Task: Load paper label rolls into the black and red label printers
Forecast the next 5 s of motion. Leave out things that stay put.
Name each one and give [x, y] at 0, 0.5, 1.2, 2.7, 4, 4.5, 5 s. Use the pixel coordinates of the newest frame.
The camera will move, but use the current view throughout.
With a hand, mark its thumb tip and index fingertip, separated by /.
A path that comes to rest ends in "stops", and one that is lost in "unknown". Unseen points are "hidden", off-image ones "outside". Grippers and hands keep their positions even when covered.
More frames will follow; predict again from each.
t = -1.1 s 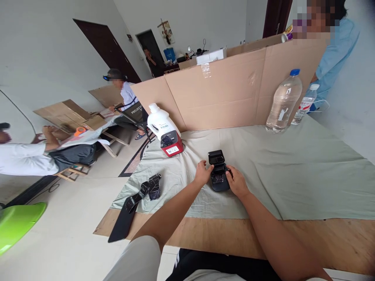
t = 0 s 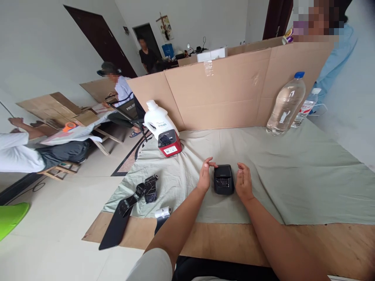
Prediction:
small black label printer: [223, 180] [223, 178] [239, 160] [278, 145] stops
red and black label printer: [170, 144] [170, 144] [170, 144] [173, 144] [224, 175] stops
left hand: [206, 163]/[213, 157] [213, 173]/[217, 169] [212, 177]/[212, 175] [164, 144]/[161, 142] [210, 183]/[213, 165] [212, 182]/[208, 160] [215, 167]/[221, 165]
right hand: [240, 171]/[236, 163] [225, 176]/[222, 174] [236, 168]/[242, 152] unknown

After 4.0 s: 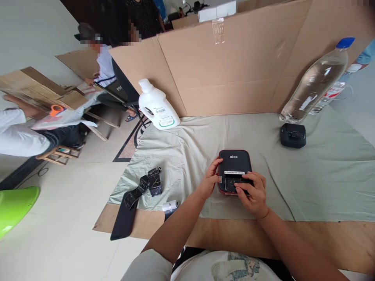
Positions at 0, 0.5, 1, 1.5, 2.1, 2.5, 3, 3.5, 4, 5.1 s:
small black label roll with white streaks: hidden hidden [234, 169] [236, 165] [180, 162] [170, 158] stops
black label roll with wide tail: [155, 180] [155, 180] [155, 180] [155, 180] [155, 180] [155, 180] [161, 185] [238, 174] [239, 172] hidden
left hand: [220, 181]/[222, 160] [222, 179]/[216, 154] [224, 164]/[231, 161] [235, 171]/[237, 164] [183, 158]/[182, 153] [167, 154]/[165, 145] [164, 184]/[166, 176] [235, 175]/[239, 167] [239, 167]/[239, 166] [226, 186]/[226, 173]
right hand: [239, 186]/[235, 186] [239, 187]/[236, 185] [247, 190]/[243, 179] [249, 188]/[243, 180] [248, 188]/[242, 181] [248, 188]/[242, 181] [247, 187]/[241, 181] [240, 190]/[251, 174] [243, 190]/[240, 187] [232, 192]/[244, 172]

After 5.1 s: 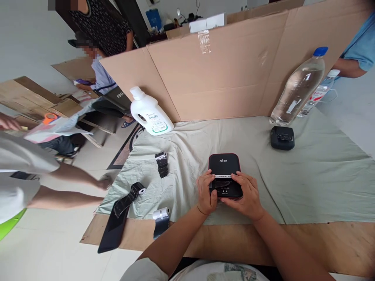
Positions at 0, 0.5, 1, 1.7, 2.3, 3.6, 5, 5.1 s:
small black label printer: [282, 138] [282, 138] [282, 138] [282, 138] [282, 138] [228, 171] [224, 179] [224, 179]
red and black label printer: [225, 176] [225, 176] [225, 175] [175, 135] [172, 135] stops
left hand: [215, 191]/[215, 178] [204, 183]/[203, 171] [205, 178]/[208, 166] [164, 130]/[168, 130] [165, 135]/[163, 133] [213, 179]/[216, 169] [214, 178]/[218, 161] [214, 178]/[218, 161]
right hand: [221, 197]/[232, 176] [236, 194]/[239, 173] [245, 181]/[238, 167] [229, 186]/[226, 175] [224, 186]/[221, 182] [224, 179]/[231, 162] [225, 183]/[234, 167] [225, 183]/[234, 167]

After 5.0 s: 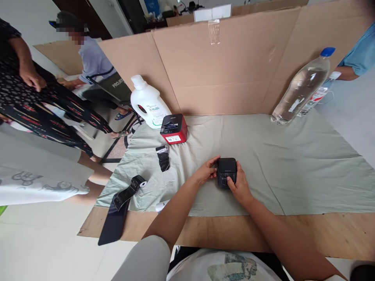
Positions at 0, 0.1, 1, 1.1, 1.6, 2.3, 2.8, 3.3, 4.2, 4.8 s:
thin black label roll with creased tail: hidden hidden hidden hidden [227, 170] [232, 169] [230, 168] [231, 166] [224, 221] [184, 226]
white label roll with short dark tail: [162, 206] [162, 206] [162, 206] [162, 206] [162, 206] [162, 206] [162, 206] [162, 206] [162, 206] [162, 192]
left hand: [218, 171]/[221, 156] [218, 171]/[221, 155] [217, 172]/[221, 157] [218, 172]/[221, 157] [217, 168]/[217, 159] [228, 168]/[230, 167] [226, 168]/[230, 163] [229, 167]/[233, 161] [186, 190]/[191, 185] [161, 193]/[163, 186]
right hand: [228, 177]/[238, 161] [228, 177]/[238, 161] [235, 167]/[237, 162] [235, 164]/[237, 162] [241, 165]/[237, 161] [241, 167]/[237, 165] [241, 167]/[237, 165] [238, 172]/[238, 163] [223, 209]/[224, 202] [204, 203]/[200, 199]

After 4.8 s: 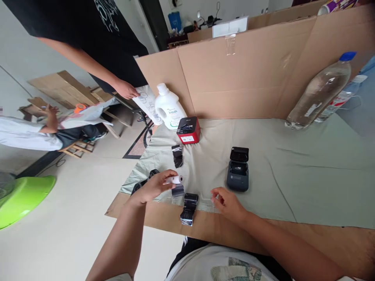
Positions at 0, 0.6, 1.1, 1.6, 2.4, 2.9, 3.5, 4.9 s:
small black label printer: [238, 173] [238, 173] [238, 173] [238, 173] [236, 174] [236, 175] [237, 173] [252, 156]
white label roll with short dark tail: [177, 183] [241, 169] [239, 169] [239, 170] [236, 168] [236, 168] [235, 167] hidden
left hand: [176, 185]/[178, 179] [238, 171]/[240, 167] [238, 171]/[238, 166] [237, 171]/[237, 168] [235, 170]/[234, 165] [235, 171]/[235, 167] [231, 155]/[231, 150] [218, 223]/[232, 214]
right hand: [213, 199]/[210, 195] [256, 172]/[255, 169] [255, 172]/[253, 169] [254, 173]/[252, 171] [242, 178]/[242, 166] [243, 178]/[245, 165] [241, 181]/[241, 171] [247, 164]/[256, 150]

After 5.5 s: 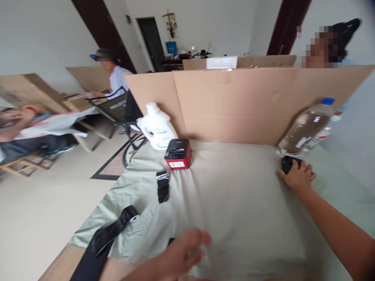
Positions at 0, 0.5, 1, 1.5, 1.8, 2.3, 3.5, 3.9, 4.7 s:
red and black label printer: [178, 154] [179, 154] [227, 180] [241, 208] stops
black label roll with wide tail: hidden hidden hidden hidden hidden [238, 203] [202, 219] [152, 230] outside
white label roll with long black tail: [129, 215] [129, 215] [129, 215] [129, 215] [129, 215] [129, 215] [129, 215] [149, 221] [208, 237]
left hand: [202, 252]/[212, 242] [163, 151]/[170, 151] [212, 184]/[211, 172] [225, 212]/[221, 193] [224, 217]/[230, 195] [227, 214]/[222, 183] [205, 204]/[205, 194] [161, 210]/[161, 200] [212, 247]/[224, 221]

